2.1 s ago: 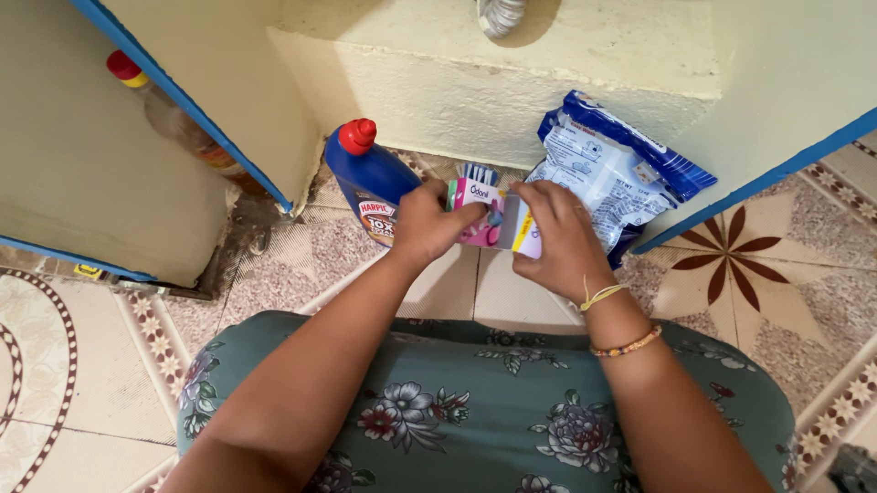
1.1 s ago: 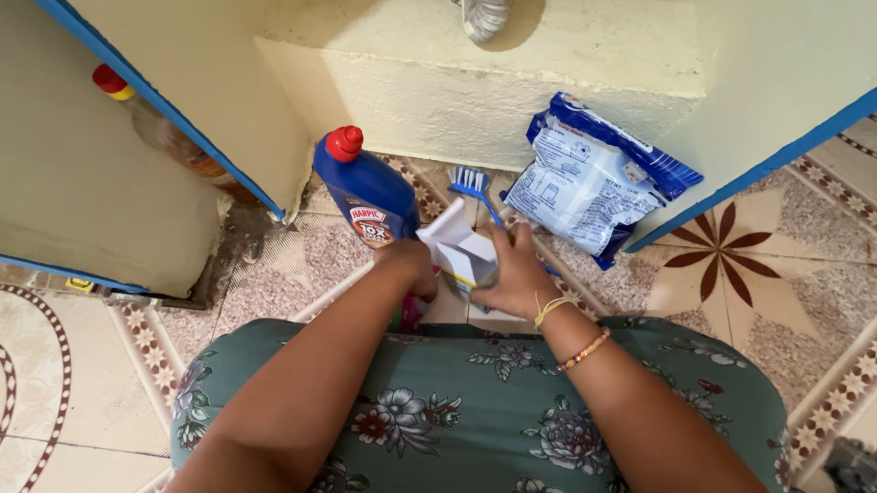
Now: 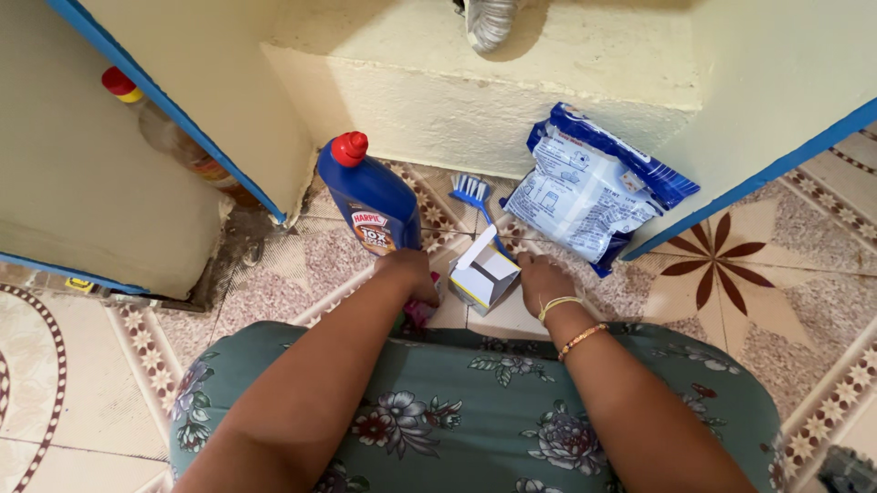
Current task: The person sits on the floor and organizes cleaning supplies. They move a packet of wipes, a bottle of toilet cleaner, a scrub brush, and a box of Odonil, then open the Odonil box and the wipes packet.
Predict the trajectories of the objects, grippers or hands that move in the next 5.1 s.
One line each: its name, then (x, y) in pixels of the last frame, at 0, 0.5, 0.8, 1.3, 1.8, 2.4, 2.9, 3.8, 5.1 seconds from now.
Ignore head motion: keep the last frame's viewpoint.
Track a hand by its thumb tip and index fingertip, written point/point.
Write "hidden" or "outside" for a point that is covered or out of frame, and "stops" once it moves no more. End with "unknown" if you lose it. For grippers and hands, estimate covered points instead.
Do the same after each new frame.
blue scrub brush: (491, 222) (490, 220) (495, 208) (546, 149) (701, 112) (681, 115) (594, 120) (681, 109) (583, 108)
left hand: (434, 308)/(418, 281) (442, 296)/(419, 276) (422, 286)/(418, 278) (424, 285)/(418, 279) (429, 286)/(417, 278) (440, 285)/(430, 272) stops
right hand: (531, 280)/(526, 260) (524, 274)/(522, 257) (517, 251)/(529, 249) (568, 197)/(591, 220) (706, 164)/(687, 183) (683, 172)/(697, 146) (598, 178)/(624, 143) (646, 176)/(687, 141) (570, 186)/(604, 139)

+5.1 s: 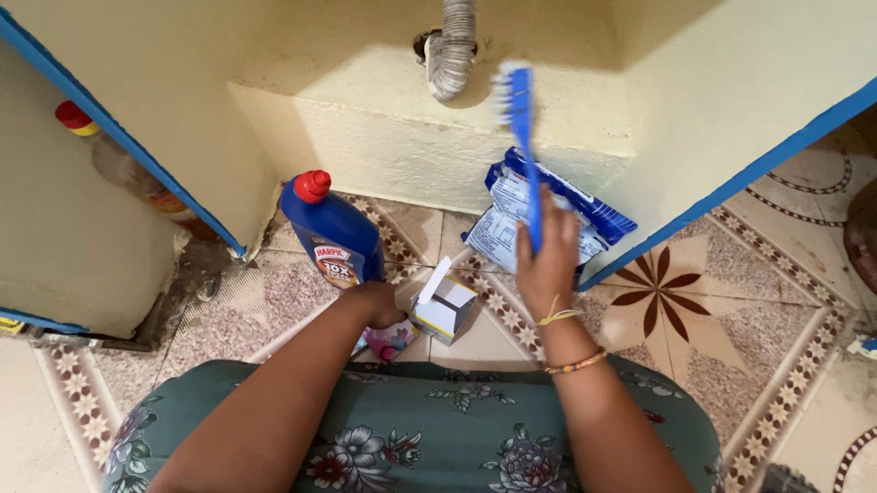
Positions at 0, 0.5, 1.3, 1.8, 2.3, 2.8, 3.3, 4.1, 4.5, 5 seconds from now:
green Odonil sachet: (360, 344) (342, 332) stops
blue scrub brush: (529, 157) (569, 158) (589, 161) (588, 162) (556, 152) (549, 148) (529, 99) (498, 48) (590, 66) (599, 33)
left hand: (406, 320)/(392, 304) (398, 306)/(390, 297) (362, 185)/(335, 143) (336, 188)/(323, 171) stops
right hand: (523, 225)/(551, 183) (559, 221)/(588, 188) (560, 226)/(596, 189) (559, 229)/(598, 192) (545, 224)/(575, 189) (557, 211)/(580, 175) (536, 152)/(551, 116) (505, 87)/(517, 51) (576, 105)/(599, 73) (595, 64)/(612, 45)

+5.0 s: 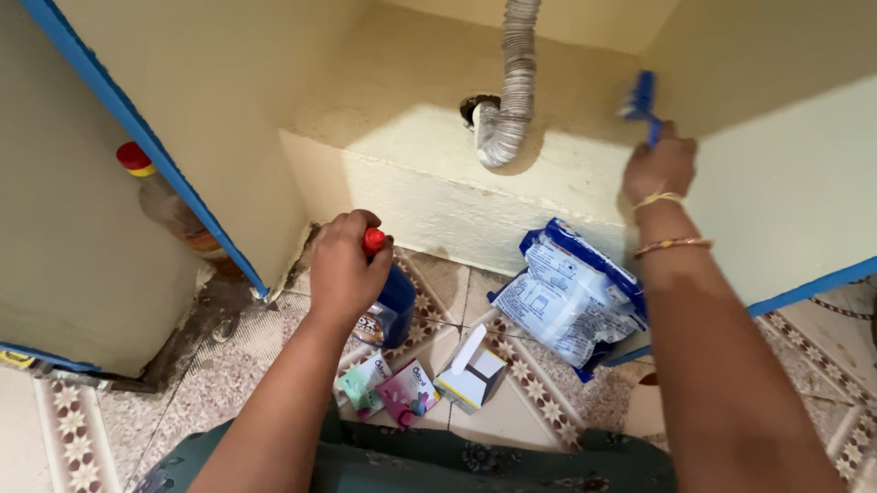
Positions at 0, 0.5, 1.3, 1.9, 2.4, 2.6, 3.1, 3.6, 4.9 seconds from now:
blue scrub brush: (650, 116) (614, 98) (580, 156) (527, 203) (332, 107) (332, 124) (332, 76) (428, 75) (617, 99)
left hand: (387, 242)/(375, 226) (387, 240)/(377, 225) (384, 243)/(374, 227) (395, 254)/(372, 225) (396, 261)/(372, 232) (394, 260)/(370, 235) (398, 257)/(374, 230) (397, 256)/(376, 231) (390, 249)/(372, 228)
right hand: (643, 145)/(662, 129) (620, 129)/(630, 111) (583, 184)/(602, 157) (562, 239)/(589, 213) (430, 174)/(442, 123) (399, 167)/(401, 130) (379, 119)/(384, 82) (454, 115)/(471, 93) (667, 150)/(690, 121)

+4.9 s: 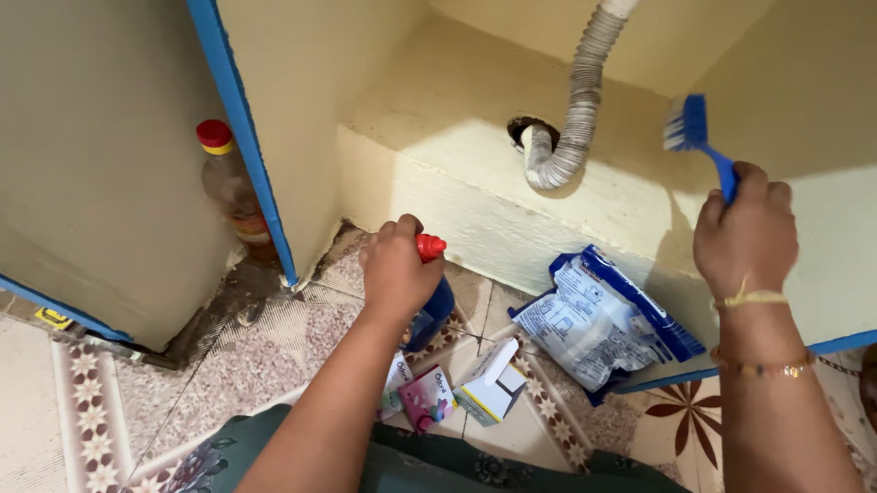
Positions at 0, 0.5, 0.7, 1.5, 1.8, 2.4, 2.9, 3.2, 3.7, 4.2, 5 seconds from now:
blue scrub brush: (710, 151) (699, 146) (702, 140) (704, 126) (700, 126) (701, 123) (715, 137) (715, 137) (715, 137) (715, 137) hidden
left hand: (435, 256)/(420, 233) (438, 254)/(420, 230) (437, 253)/(420, 231) (437, 249)/(421, 231) (437, 251)/(420, 231) (435, 251)/(420, 232) (432, 251)/(418, 233) (433, 254)/(418, 233) (437, 261)/(419, 225) (523, 298)/(525, 254) (491, 397)/(476, 370)
right hand: (716, 194)/(740, 169) (727, 167)/(736, 153) (755, 161)/(754, 148) (780, 128)/(766, 109) (780, 124)/(773, 105) (782, 125)/(783, 108) (710, 146)/(712, 124) (650, 234)/(658, 201) (536, 361)/(552, 328) (522, 366)/(531, 342) (521, 369)/(525, 354)

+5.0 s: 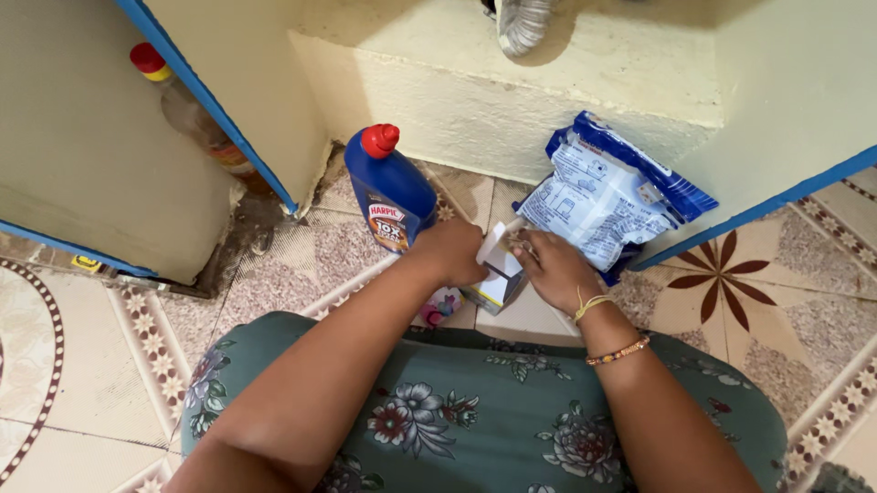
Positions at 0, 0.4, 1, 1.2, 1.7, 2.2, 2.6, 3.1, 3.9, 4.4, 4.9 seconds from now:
open Odonil cardboard box: (497, 277) (498, 274) (502, 188) (497, 178) (497, 189) (492, 194) (494, 195) (485, 196) (477, 189) stops
left hand: (485, 278)/(470, 257) (469, 255)/(469, 251) (470, 200)/(465, 203) (469, 197)/(465, 198) (468, 200)/(471, 202) (466, 203)/(466, 206) (468, 208)/(462, 208) (463, 206)/(463, 196) (466, 214)/(467, 198) stops
right hand: (517, 249)/(523, 236) (518, 250)/(523, 238) (556, 220)/(564, 210) (556, 222)/(564, 213) (553, 224)/(565, 212) (553, 226)/(565, 212) (553, 227)/(565, 212) (553, 226)/(566, 211) (559, 223)/(574, 205) (624, 200)/(654, 167) (627, 205)/(679, 156)

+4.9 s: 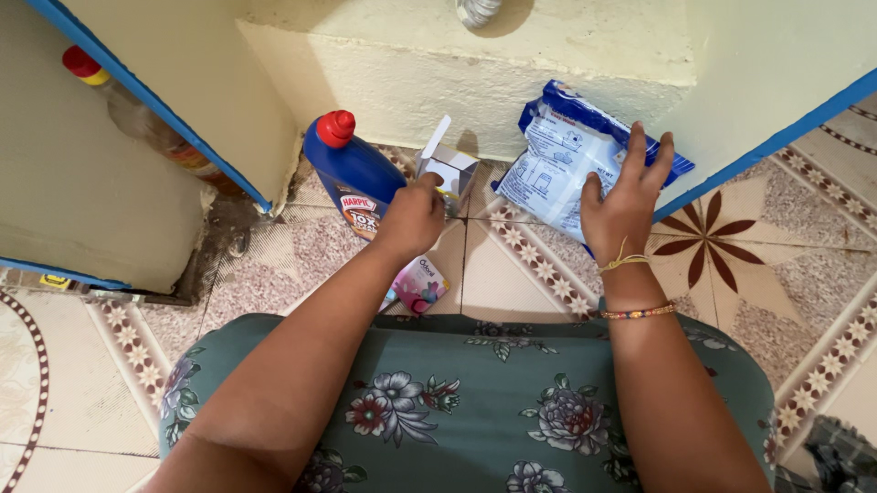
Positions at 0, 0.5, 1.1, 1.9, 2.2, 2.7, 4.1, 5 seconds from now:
blue and white plastic packet: (585, 162) (585, 162) (586, 161) (583, 162) (581, 164) (580, 165) (573, 182) (573, 184)
left hand: (438, 197)/(440, 183) (439, 197)/(441, 182) (441, 204)/(444, 189) (443, 207)/(445, 189) (448, 210)/(445, 191) stops
right hand: (594, 177)/(640, 122) (590, 178)/(634, 126) (592, 178)/(642, 128) (598, 179)/(644, 130) (604, 181)/(640, 132) (612, 179)/(634, 137) (615, 180)/(628, 143) (611, 167)/(627, 148)

